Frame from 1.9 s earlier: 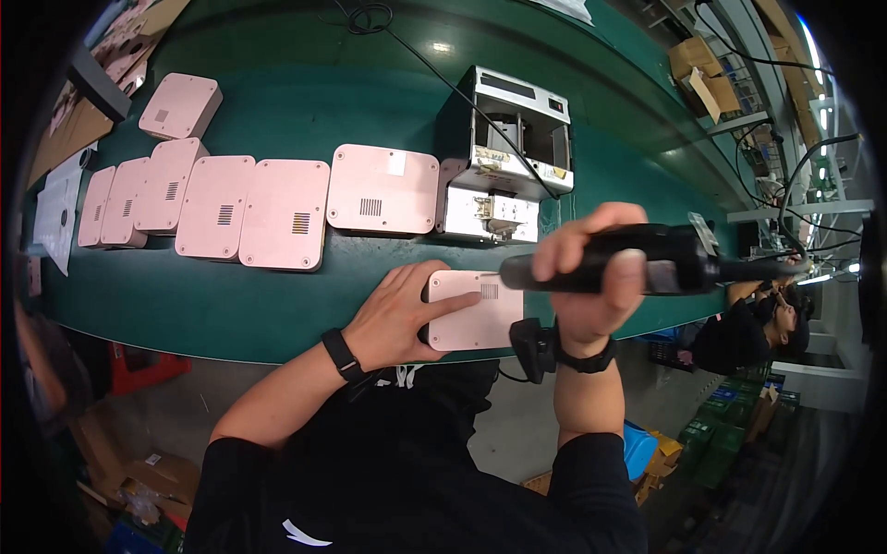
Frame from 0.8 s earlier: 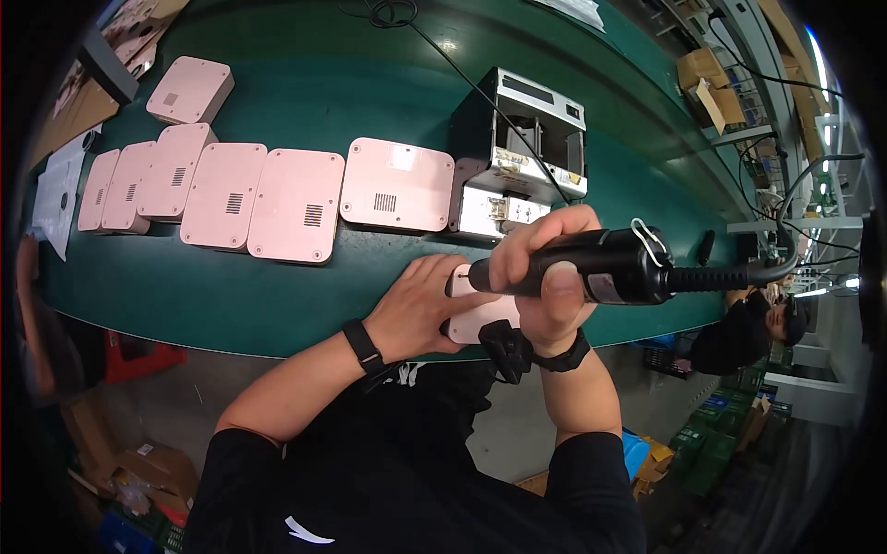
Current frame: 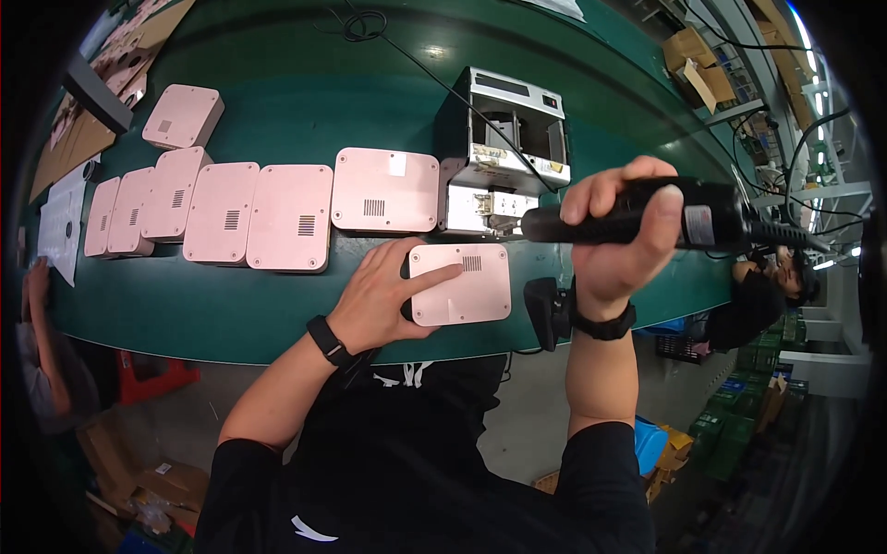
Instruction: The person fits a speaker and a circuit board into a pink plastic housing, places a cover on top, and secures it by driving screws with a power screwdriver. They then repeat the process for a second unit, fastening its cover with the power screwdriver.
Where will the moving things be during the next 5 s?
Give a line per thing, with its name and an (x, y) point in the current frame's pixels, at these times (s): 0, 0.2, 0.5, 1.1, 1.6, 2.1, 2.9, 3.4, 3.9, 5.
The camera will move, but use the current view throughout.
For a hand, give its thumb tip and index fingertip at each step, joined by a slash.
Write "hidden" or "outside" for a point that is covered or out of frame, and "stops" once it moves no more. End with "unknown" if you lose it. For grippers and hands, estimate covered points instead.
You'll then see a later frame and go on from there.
black power screwdriver: (638, 216) (630, 207) (639, 310) (622, 311) (623, 222) (595, 323) (576, 310) (569, 327) (573, 321) (567, 341)
left hand: (429, 322)/(461, 269) (430, 323)/(461, 271) (428, 324)/(459, 271) (427, 323)/(458, 270) (430, 324)/(461, 272) (433, 323)/(463, 269) (431, 324)/(463, 271) (432, 326)/(463, 271) (439, 333)/(470, 305) (436, 326)/(468, 282)
right hand: (666, 187)/(621, 162) (653, 184)/(608, 165) (680, 305)/(631, 267) (629, 316)/(601, 275) (672, 210)/(624, 173) (636, 344)/(577, 278) (593, 324)/(552, 267) (570, 356)/(545, 282) (572, 354)/(551, 279) (547, 378)/(540, 296)

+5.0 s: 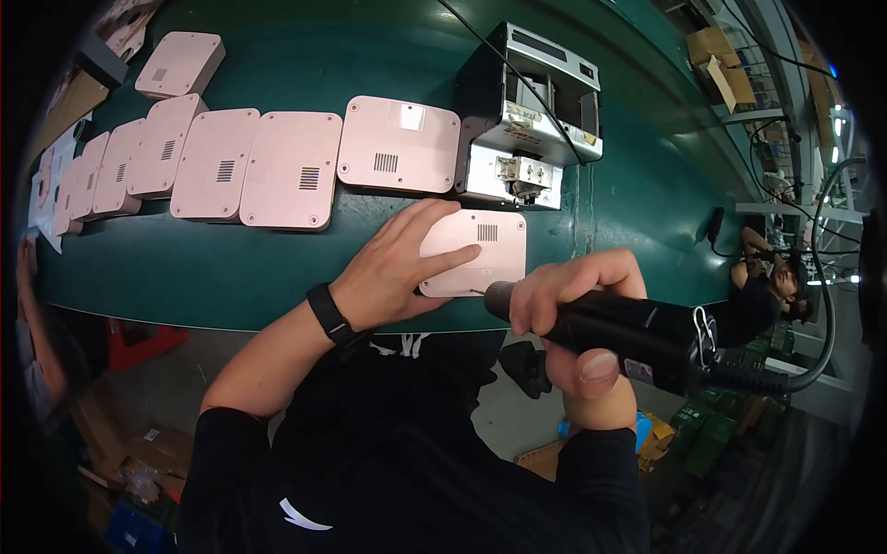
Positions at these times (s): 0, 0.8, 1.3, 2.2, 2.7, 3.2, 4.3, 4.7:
black power screwdriver: (607, 328) (668, 294) (652, 213) (626, 272) (573, 282) (547, 313) (687, 350) (666, 317)
pink plastic housing: (473, 253) (508, 261) (502, 258) (475, 260) (464, 256) (460, 255) (266, 6) outside
left hand: (440, 293)/(481, 248) (438, 295)/(475, 249) (443, 291)/(481, 237) (448, 291)/(484, 237) (447, 291)/(485, 238) (448, 289)/(484, 237) (198, 37)/(264, 37) outside
right hand: (594, 372)/(572, 273) (667, 320)/(629, 240) (691, 195)/(630, 158) (683, 275)/(605, 207) (555, 318)/(520, 224) (457, 372)/(481, 263) (732, 354)/(714, 328) (705, 315)/(686, 297)

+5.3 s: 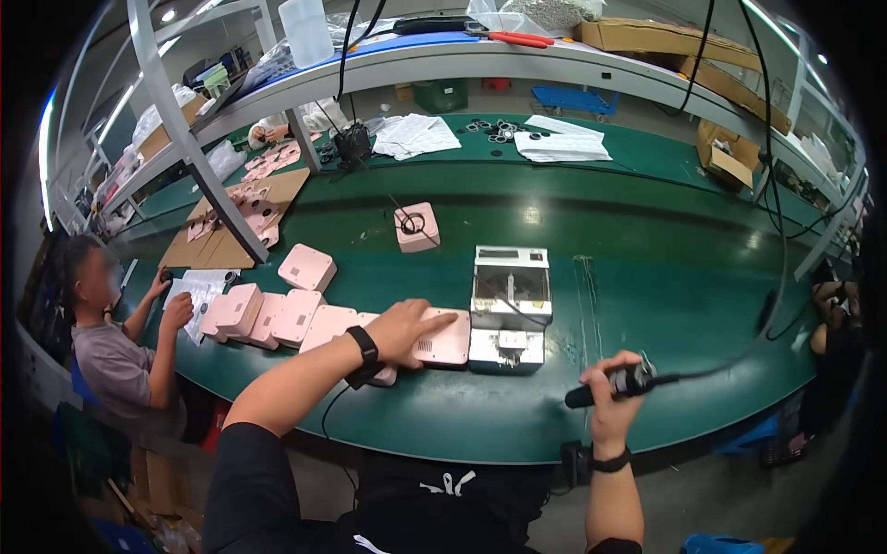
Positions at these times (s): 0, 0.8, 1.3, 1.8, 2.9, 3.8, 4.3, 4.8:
black power screwdriver: (614, 385) (604, 353) (572, 318) (564, 330) (569, 317) (548, 331) (556, 334) (556, 312)
pink plastic housing: (437, 337) (469, 416) (473, 400) (476, 403) (492, 401) stops
left hand: (416, 364)/(451, 317) (456, 448)/(477, 401) (457, 434)/(475, 388) (459, 436)/(478, 392) (474, 435)/(494, 390) (478, 432)/(497, 387) (476, 433)/(497, 388) (484, 433)/(505, 388)
right hand: (597, 370)/(618, 361) (608, 321)/(606, 313) (561, 288)/(562, 283) (546, 305)/(550, 302) (551, 289)/(554, 286) (530, 319)/(536, 315) (541, 318)/(547, 309) (541, 292)/(544, 284)

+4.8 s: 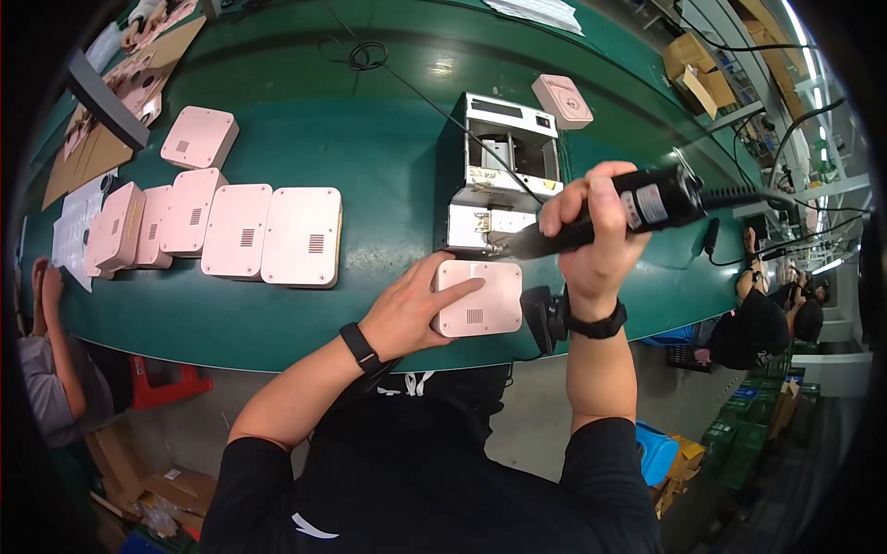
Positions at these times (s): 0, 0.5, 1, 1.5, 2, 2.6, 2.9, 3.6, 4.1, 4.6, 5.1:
black power screwdriver: (610, 213) (564, 246) (556, 237) (611, 220) (597, 326) (586, 312) (618, 220) (609, 315) (605, 296) (608, 234) (547, 345)
pink plastic housing: (478, 298) (475, 296) (477, 298) (461, 303) (458, 297) (457, 294) (462, 296) (468, 296) (472, 296) (463, 299) (451, 300)
left hand: (453, 332)/(481, 280) (459, 335)/(487, 286) (455, 334)/(486, 285) (433, 334)/(462, 281) stops
right hand: (598, 185)/(591, 171) (530, 229)/(533, 207) (531, 220)/(532, 203) (602, 190)/(594, 180) (592, 324)/(582, 286) (557, 312)/(558, 277) (616, 187)/(607, 175) (604, 302)/(602, 281) (595, 280)/(593, 263) (606, 203)/(599, 189) (504, 360)/(521, 295)

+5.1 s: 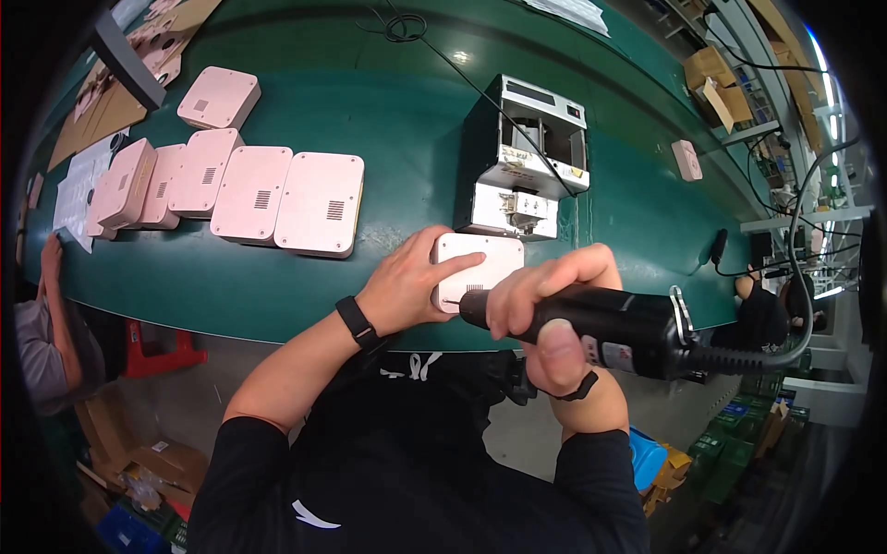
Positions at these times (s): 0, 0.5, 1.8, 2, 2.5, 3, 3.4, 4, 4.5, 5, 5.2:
black power screwdriver: (579, 323) (560, 315) (624, 295) (620, 300) (654, 280) (639, 206) (618, 246) (623, 242) (639, 221) (613, 226) (611, 235)
pink plastic housing: (478, 274) (476, 270) (416, 154) (458, 37) stops
pink plastic housing: (320, 204) (320, 204) (320, 204) (320, 204) (414, 279) (458, 286) (465, 284) (468, 287) (489, 281) stops
left hand: (454, 311)/(482, 256) (452, 309)/(484, 257) (388, 185)/(410, 181) (434, 204)/(415, 153) (385, 329)/(420, 270) (420, 323)/(449, 262) (430, 319)/(456, 260) (430, 320)/(463, 261) (452, 315)/(486, 258) stops
right hand: (540, 333)/(553, 272) (512, 330)/(532, 273) (638, 277)/(627, 259) (633, 282)/(626, 265) (660, 253)/(655, 235) (630, 172)/(625, 166) (607, 218)/(603, 211) (609, 213)/(607, 204) (626, 185)/(616, 181) (598, 198)/(593, 197) (602, 209)/(598, 199)

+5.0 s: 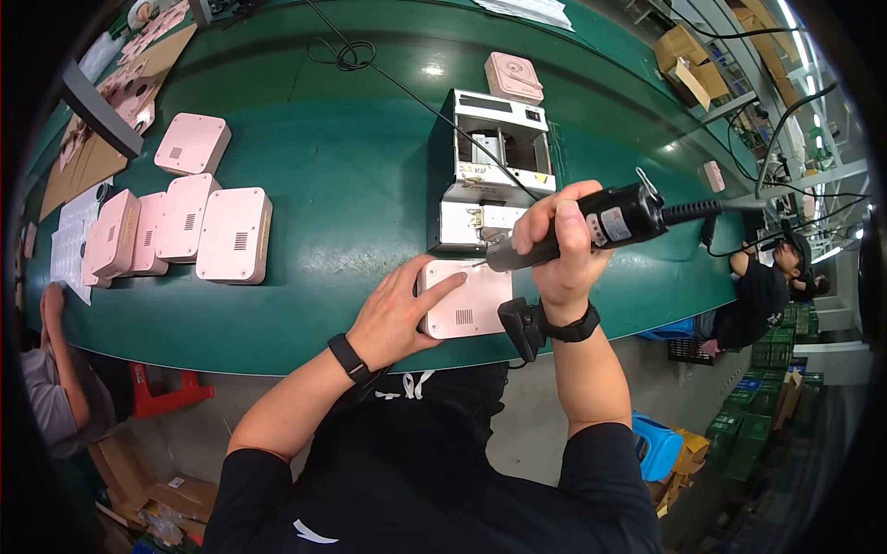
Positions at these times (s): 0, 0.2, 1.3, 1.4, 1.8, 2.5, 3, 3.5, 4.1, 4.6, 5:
black power screwdriver: (579, 230) (577, 240) (562, 247) (561, 246) (595, 234) (622, 297) (610, 299) (602, 305) (604, 207) (580, 317) (567, 330)
left hand: (440, 334)/(465, 274) (440, 332)/(464, 273) (459, 332)/(483, 280) (459, 332)/(484, 281) (445, 328)/(470, 274) (425, 323)/(450, 267) (425, 325)/(450, 269) (425, 324)/(450, 268) (429, 324)/(452, 267) stops
right hand: (560, 203)/(557, 202) (564, 214)/(561, 205) (528, 230)/(530, 212) (525, 232)/(530, 213) (590, 205)/(583, 191) (624, 275)/(613, 255) (605, 281)/(598, 262) (594, 293)/(588, 276) (600, 175)/(590, 164) (570, 314)/(564, 279) (553, 333)/(554, 294)

